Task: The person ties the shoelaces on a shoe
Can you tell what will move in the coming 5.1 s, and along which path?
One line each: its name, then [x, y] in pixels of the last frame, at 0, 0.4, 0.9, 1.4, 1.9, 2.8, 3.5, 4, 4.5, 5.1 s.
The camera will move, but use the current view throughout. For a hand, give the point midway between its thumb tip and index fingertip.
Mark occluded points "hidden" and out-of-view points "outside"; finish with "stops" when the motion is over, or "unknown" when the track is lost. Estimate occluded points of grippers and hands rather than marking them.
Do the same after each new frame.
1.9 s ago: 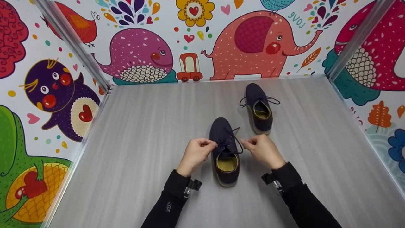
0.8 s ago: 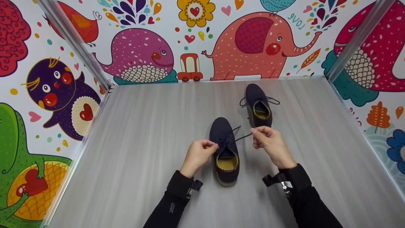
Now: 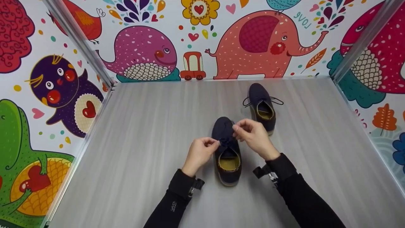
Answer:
right hand: [234, 131] [241, 133] [239, 146] [234, 143] [225, 143] [225, 144] [228, 148] [227, 145] [227, 141] [225, 142]

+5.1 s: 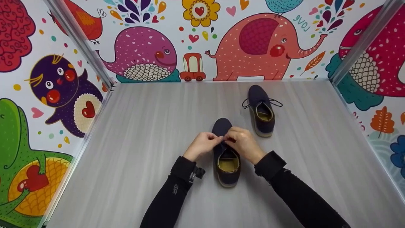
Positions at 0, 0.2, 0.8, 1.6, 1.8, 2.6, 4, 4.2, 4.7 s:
left hand: [222, 143] [221, 146] [218, 149] [210, 145] [215, 145] [204, 150] [203, 149] [201, 149] [199, 151]
right hand: [224, 144] [222, 145] [223, 146] [234, 148] [233, 149] [245, 148] [248, 146] stops

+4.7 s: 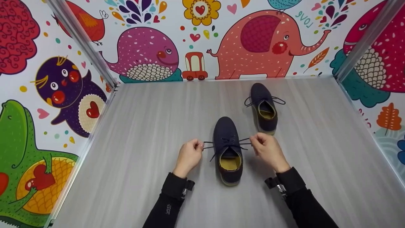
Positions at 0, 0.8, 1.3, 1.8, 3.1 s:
navy lace-up shoe with yellow lining: [228, 151] [228, 151] [228, 151] [228, 151] [225, 127]
left hand: [202, 150] [200, 150] [200, 151] [205, 155] [223, 138]
right hand: [252, 145] [255, 144] [255, 150] [251, 148] [233, 140]

